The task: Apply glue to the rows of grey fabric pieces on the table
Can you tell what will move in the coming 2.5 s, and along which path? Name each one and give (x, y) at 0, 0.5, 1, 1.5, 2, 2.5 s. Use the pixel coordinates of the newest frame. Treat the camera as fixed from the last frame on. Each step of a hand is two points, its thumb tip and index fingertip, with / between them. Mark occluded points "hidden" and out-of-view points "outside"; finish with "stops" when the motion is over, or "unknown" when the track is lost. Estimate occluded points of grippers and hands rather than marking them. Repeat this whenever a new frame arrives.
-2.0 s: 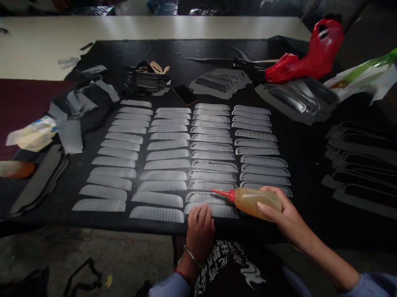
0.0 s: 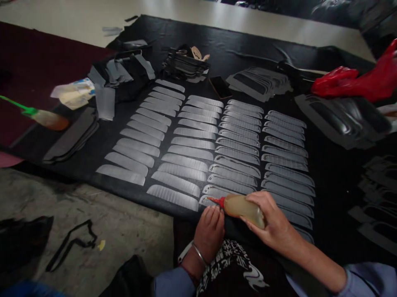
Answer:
amber glue bottle with red nozzle: (242, 208) (248, 211) (263, 217) (276, 224) (288, 233) (303, 243)
left hand: (220, 223)/(226, 212) (224, 223)/(227, 212) (224, 223)/(229, 212) (232, 226)/(237, 215) (236, 226)/(240, 215) (237, 227)/(243, 217)
right hand: (246, 214)/(245, 200) (253, 216)/(251, 202) (269, 224)/(267, 209) (280, 233)/(280, 216) (293, 241)/(295, 225) (304, 253)/(313, 237)

